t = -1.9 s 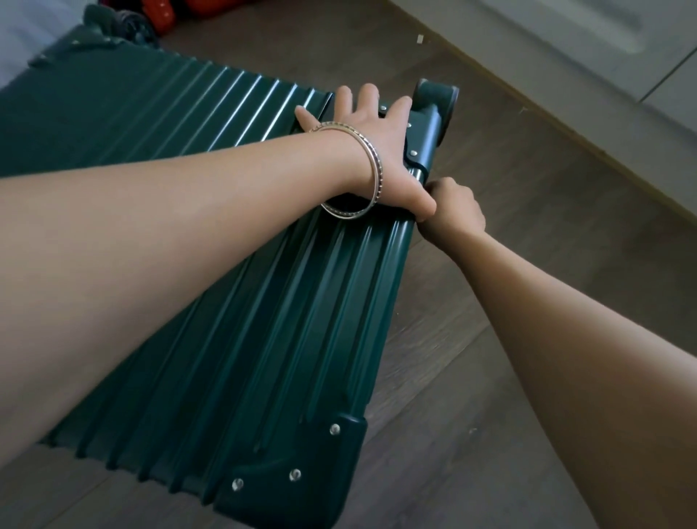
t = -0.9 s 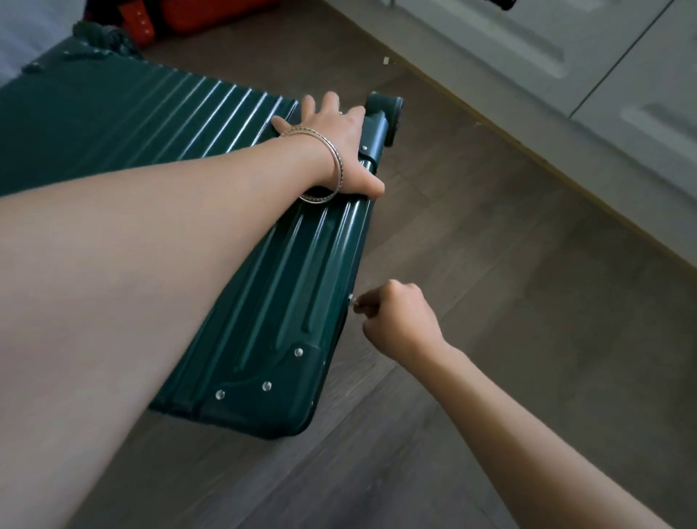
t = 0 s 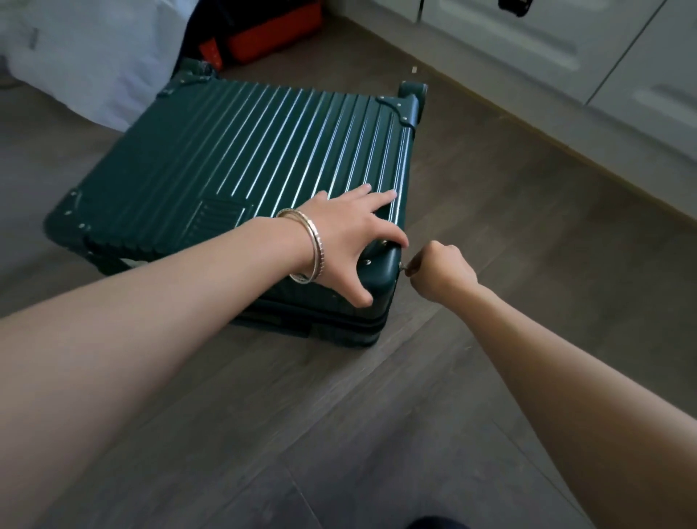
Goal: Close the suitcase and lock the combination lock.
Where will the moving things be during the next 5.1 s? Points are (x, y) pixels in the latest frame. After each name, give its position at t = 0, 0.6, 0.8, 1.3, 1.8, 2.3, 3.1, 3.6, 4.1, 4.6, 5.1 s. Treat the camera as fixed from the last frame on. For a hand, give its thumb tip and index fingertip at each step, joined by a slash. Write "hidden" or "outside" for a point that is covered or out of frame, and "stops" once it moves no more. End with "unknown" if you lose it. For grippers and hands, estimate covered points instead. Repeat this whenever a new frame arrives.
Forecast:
dark green hard-shell suitcase: (251, 202) (284, 173) (287, 176) (297, 183) (293, 184) (294, 187) (259, 170) (202, 259) (178, 154) (170, 126) (174, 123)
left hand: (370, 303)/(411, 242) (453, 229)/(445, 188) (441, 225)/(434, 184) (278, 255)/(290, 172) (282, 254)/(289, 171) (150, 212)/(143, 229) (10, 190)/(35, 226) outside outside (125, 151)/(39, 198) (148, 169)/(119, 210)
right hand: (416, 267)/(414, 262) (432, 287)/(434, 284) (397, 297)/(398, 299) (322, 295)/(328, 307) (271, 299)/(282, 313) (413, 298)/(436, 285) (476, 275)/(494, 247) (547, 151)/(583, 181) (490, 87)/(532, 86) (127, 162)/(130, 227) (182, 134)/(159, 162)

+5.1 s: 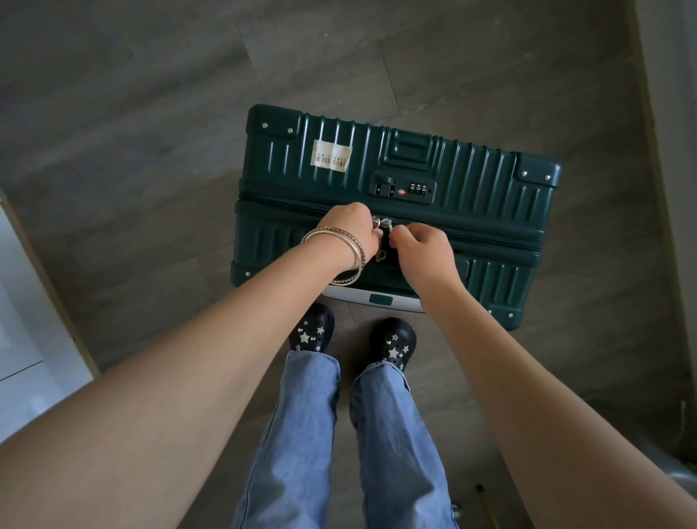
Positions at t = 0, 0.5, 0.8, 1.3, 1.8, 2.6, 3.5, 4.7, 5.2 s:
left hand: (377, 225)/(367, 241) (364, 221)/(370, 216) (380, 214)/(383, 221) (377, 216)/(378, 213) (379, 207)/(379, 207) (392, 208)/(383, 198) (374, 201)/(360, 150) (380, 194)/(347, 122) (376, 194)/(344, 121)
right hand: (397, 231)/(391, 247) (391, 205)/(392, 209) (398, 189)/(397, 190) (398, 186)/(393, 181) (394, 188)/(403, 187) (386, 188)/(390, 179) (390, 184)/(385, 181) (384, 183)/(403, 128) (370, 182)/(401, 126)

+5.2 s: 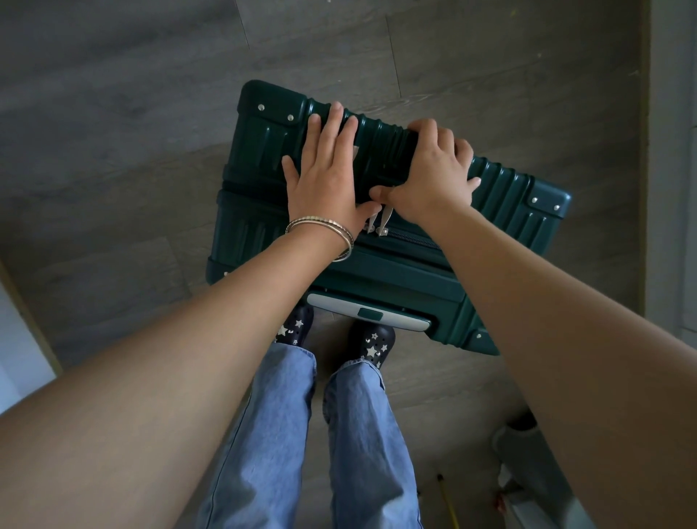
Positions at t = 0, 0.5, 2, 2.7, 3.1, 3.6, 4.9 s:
dark green hard-shell suitcase: (384, 217) (385, 215) (210, 397) outside outside outside outside
left hand: (376, 199)/(349, 112) (379, 202)/(352, 109) (190, 463)/(103, 429) outside outside outside outside
right hand: (371, 185)/(411, 125) (372, 183)/(411, 119) (172, 389)/(148, 322) outside outside outside outside

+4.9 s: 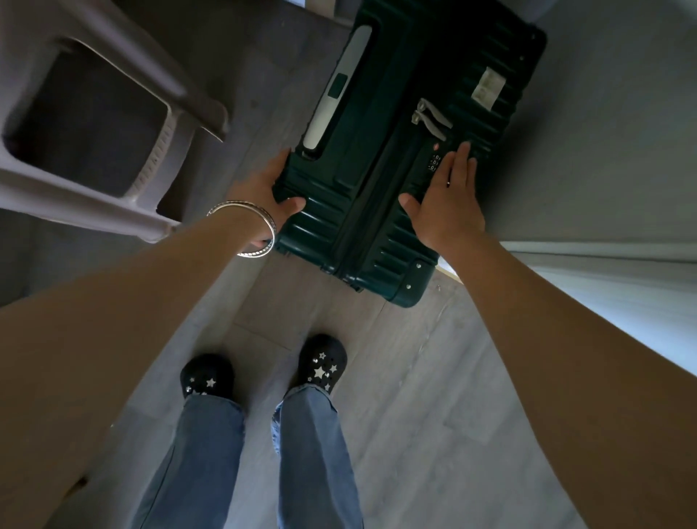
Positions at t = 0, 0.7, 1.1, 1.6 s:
dark green hard-shell suitcase: (408, 142) (424, 97) (455, 101) (464, 107)
left hand: (300, 197)/(284, 142) (321, 134)/(305, 83) (353, 114)/(340, 62) (359, 144)/(343, 102)
right hand: (401, 193)/(454, 151) (424, 135)/(476, 91) (455, 133)/(511, 100) (464, 135)/(521, 100)

